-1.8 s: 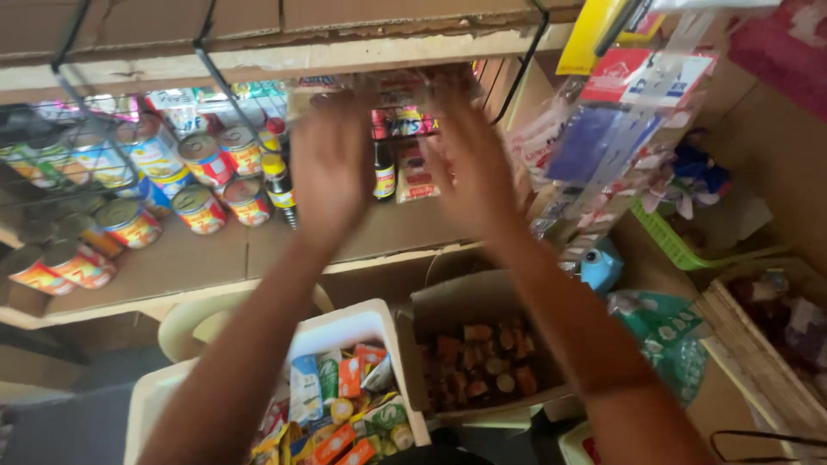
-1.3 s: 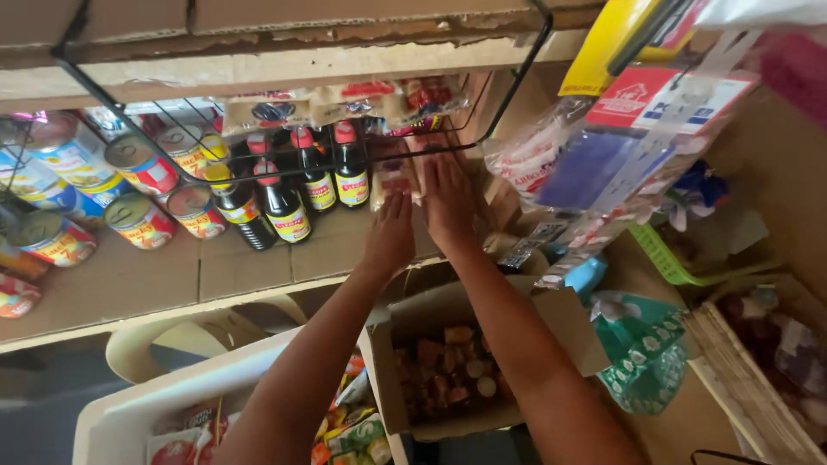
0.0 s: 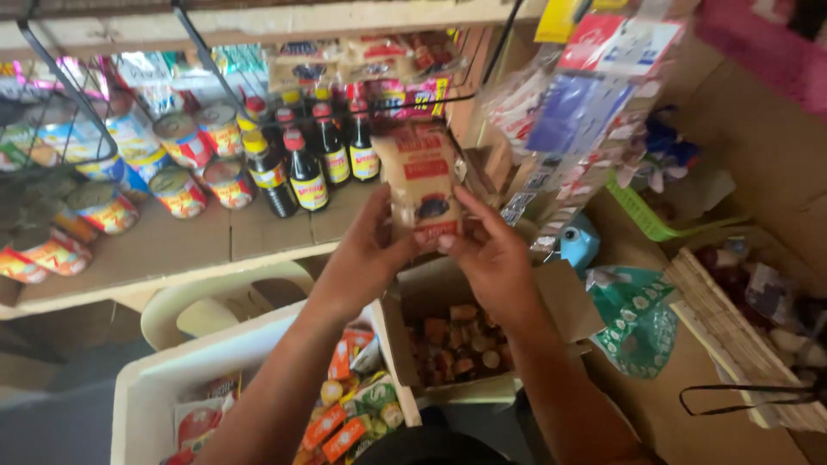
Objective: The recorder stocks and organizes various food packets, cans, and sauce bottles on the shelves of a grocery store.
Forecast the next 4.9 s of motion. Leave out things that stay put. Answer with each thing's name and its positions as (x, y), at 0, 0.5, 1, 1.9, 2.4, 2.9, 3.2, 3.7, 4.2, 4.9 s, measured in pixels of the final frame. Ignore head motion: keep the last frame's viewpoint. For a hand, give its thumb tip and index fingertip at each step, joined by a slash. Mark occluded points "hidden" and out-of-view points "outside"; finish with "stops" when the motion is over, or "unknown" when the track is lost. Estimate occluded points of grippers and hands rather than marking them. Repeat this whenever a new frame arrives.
tan sugar packet with red label: (371, 56) hidden hidden (392, 45) (381, 62) (375, 57) (372, 54) (366, 48) stops
tan sugar packet with red label: (421, 181) (454, 44) (446, 37) (426, 42) (429, 41) stops
tan sugar packet with red label: (406, 143) (406, 143) (406, 143) (406, 143) (406, 143) (406, 143) (406, 143) (395, 162) (418, 185) (368, 209)
left hand: (427, 237)/(415, 186) (437, 36)/(433, 16) (446, 41)/(443, 20) (382, 58)/(371, 27) (347, 61)/(354, 44) (378, 75)/(378, 65) (396, 109)/(386, 79) (383, 197)/(379, 167) (373, 172)/(379, 181) (362, 203)/(347, 184)
right hand: (443, 242)/(456, 188) (462, 56)/(479, 13) (469, 68)/(459, 23) (438, 56)/(436, 39) (443, 59)/(439, 47) (418, 81)/(434, 41) (437, 122)/(432, 89) (399, 181)/(396, 148) (420, 198)/(411, 176) (426, 216)/(429, 177)

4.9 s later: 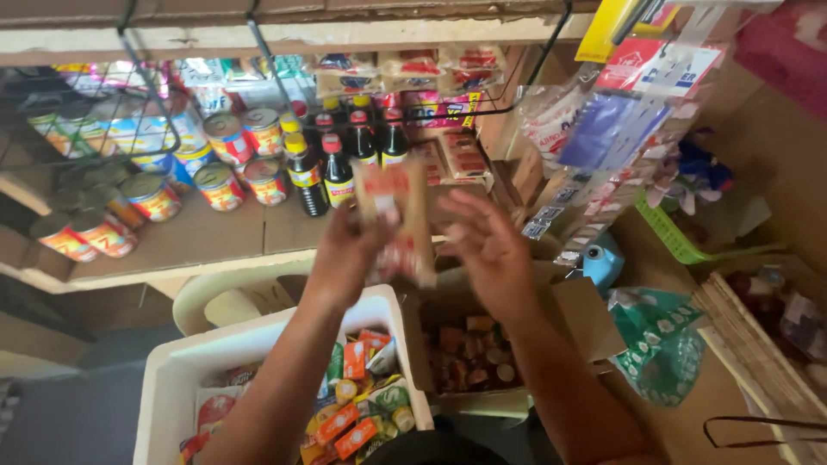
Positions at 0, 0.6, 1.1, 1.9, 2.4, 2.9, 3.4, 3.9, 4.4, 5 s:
tan sugar packet with red label: (394, 222) (417, 98) (421, 78) (358, 75) (345, 85) (348, 74) (353, 72) (358, 69) (363, 80) (353, 76)
left hand: (391, 216)/(377, 197) (410, 101)/(380, 45) (404, 78)/(381, 46) (348, 71)/(317, 51) (336, 93)/(311, 57) (329, 100)/(324, 55) (322, 78)/(326, 60) (324, 73)/(320, 57) (333, 99)/(329, 70) (336, 104)/(329, 54)
right hand: (454, 231)/(458, 194) (429, 129)/(446, 78) (427, 97)/(440, 50) (365, 81)/(356, 54) (357, 104)/(365, 40) (368, 86)/(355, 50) (373, 66)/(374, 53) (379, 82)/(379, 72) (382, 104)/(385, 97) (363, 67)/(367, 55)

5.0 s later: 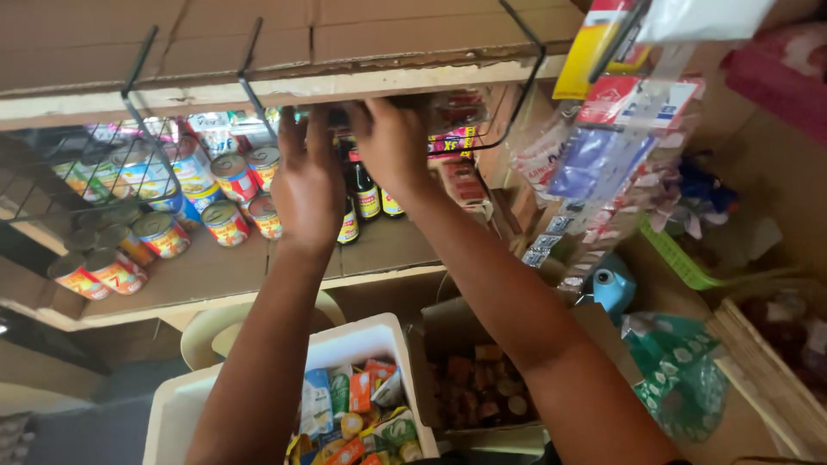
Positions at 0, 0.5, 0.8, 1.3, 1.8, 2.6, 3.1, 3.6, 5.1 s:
tan sugar packet with red label: (340, 116) (360, 110) (377, 116) (376, 116) (373, 118) (374, 109) (405, 103) stops
tan sugar packet with red label: (465, 185) (465, 185) (465, 185) (465, 185) (465, 185) (465, 185) (465, 185) (460, 206) (415, 181)
left hand: (324, 142)/(315, 99) (346, 139)/(336, 96) (351, 134)/(336, 106) (355, 130)/(337, 102) (352, 138)/(342, 107) (338, 136)/(339, 96) (438, 238)/(443, 208) (434, 214)/(450, 222) (393, 162)/(388, 150)
right hand: (350, 107)/(353, 96) (372, 129)/(381, 82) (384, 145)/(388, 84) (377, 152)/(374, 98) (368, 153)/(372, 90) (380, 153)/(394, 101) (458, 220)/(460, 190) (464, 227)/(453, 208) (438, 204)/(437, 179)

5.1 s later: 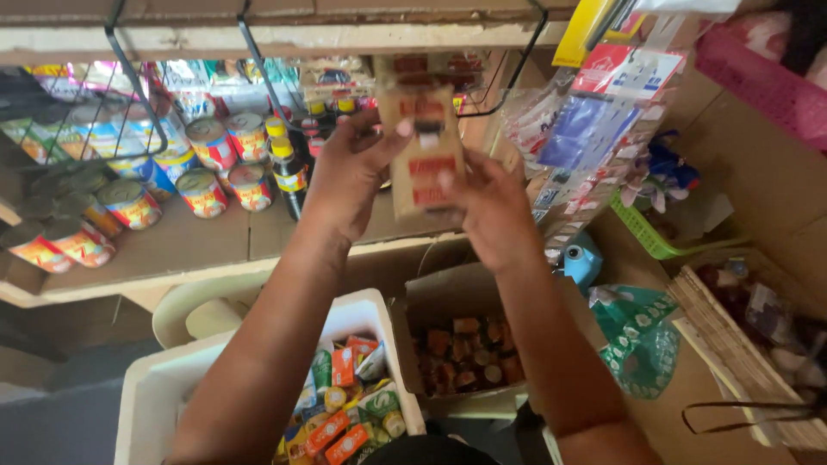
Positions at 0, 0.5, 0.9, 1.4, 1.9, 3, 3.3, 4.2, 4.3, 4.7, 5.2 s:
tan sugar packet with red label: (425, 152) (410, 83) (408, 79) (433, 73) (436, 76) hidden hidden hidden hidden hidden hidden
tan sugar packet with red label: hidden (448, 167) (448, 167) (448, 167) (448, 167) (448, 167) (452, 157) (462, 231) (474, 223) (478, 143) (468, 76)
left hand: (404, 131)/(395, 120) (401, 95)/(383, 64) (375, 72)/(364, 73) (410, 103)/(405, 62) (418, 88)/(418, 50) (428, 130)/(430, 97) (443, 203)/(446, 180) (455, 205)/(459, 202) (465, 199)/(466, 189) (463, 135)/(461, 105) (458, 98)/(459, 62)
right hand: (449, 176)/(445, 151) (426, 80)/(421, 46) (419, 67)/(429, 56) (455, 97)/(456, 47) (440, 97)/(443, 71) (473, 157)/(467, 126) (454, 182)/(446, 155) (465, 262)/(480, 233) (480, 258)/(491, 232) (507, 167)/(496, 161) (482, 80)/(469, 76)

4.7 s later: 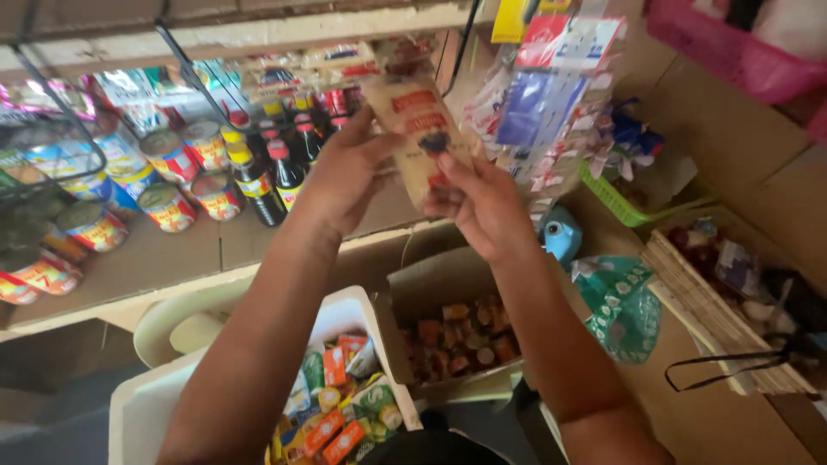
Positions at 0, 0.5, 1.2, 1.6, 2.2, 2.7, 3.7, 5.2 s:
tan sugar packet with red label: (419, 138) (401, 70) (396, 55) (404, 61) (419, 72) (413, 77) (300, 97) (293, 99)
left hand: (399, 132)/(397, 100) (394, 94)/(392, 56) (387, 68)/(378, 59) (387, 66)/(372, 63) (393, 110)/(378, 78) (370, 137)/(349, 61) (301, 122)/(244, 93) (300, 131)/(286, 90)
right hand: (453, 161)/(442, 155) (419, 73)/(406, 70) (408, 58)/(404, 45) (409, 64)/(420, 33) (418, 80)/(434, 51) (421, 94)/(435, 61) (340, 117)/(359, 81) (329, 144)/(314, 100)

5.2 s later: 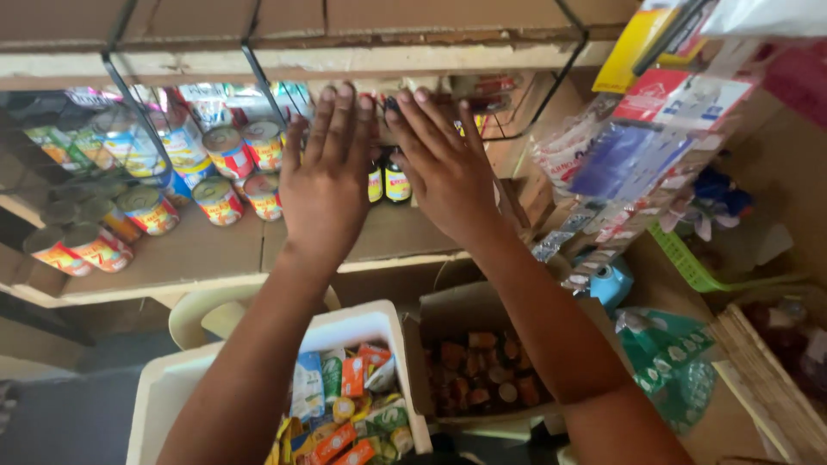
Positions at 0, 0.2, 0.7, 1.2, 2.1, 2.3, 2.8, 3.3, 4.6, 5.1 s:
tan sugar packet with red label: (377, 116) (385, 105) (389, 100) (389, 109) (389, 109) (389, 109) (389, 109) (389, 109) (389, 109) hidden
tan sugar packet with red label: (441, 185) (441, 185) (441, 185) (451, 173) (524, 156) (514, 127) (527, 116) (517, 115) (474, 124) (474, 124)
left hand: (370, 141)/(363, 97) (386, 152)/(365, 90) (410, 175)/(399, 101) (404, 218)/(391, 179) (455, 156)/(440, 142) (455, 137)/(426, 132) (467, 124)/(445, 87) (472, 123)/(460, 91) (430, 159)/(404, 87) (417, 168)/(395, 99)
right hand: (397, 157)/(391, 110) (402, 166)/(398, 112) (439, 207)/(457, 184) (444, 180)/(459, 170) (532, 151)/(563, 135) (527, 116)/(547, 106) (529, 104)/(541, 96) (506, 141)/(513, 110) (430, 145)/(454, 86) (434, 146)/(463, 86)

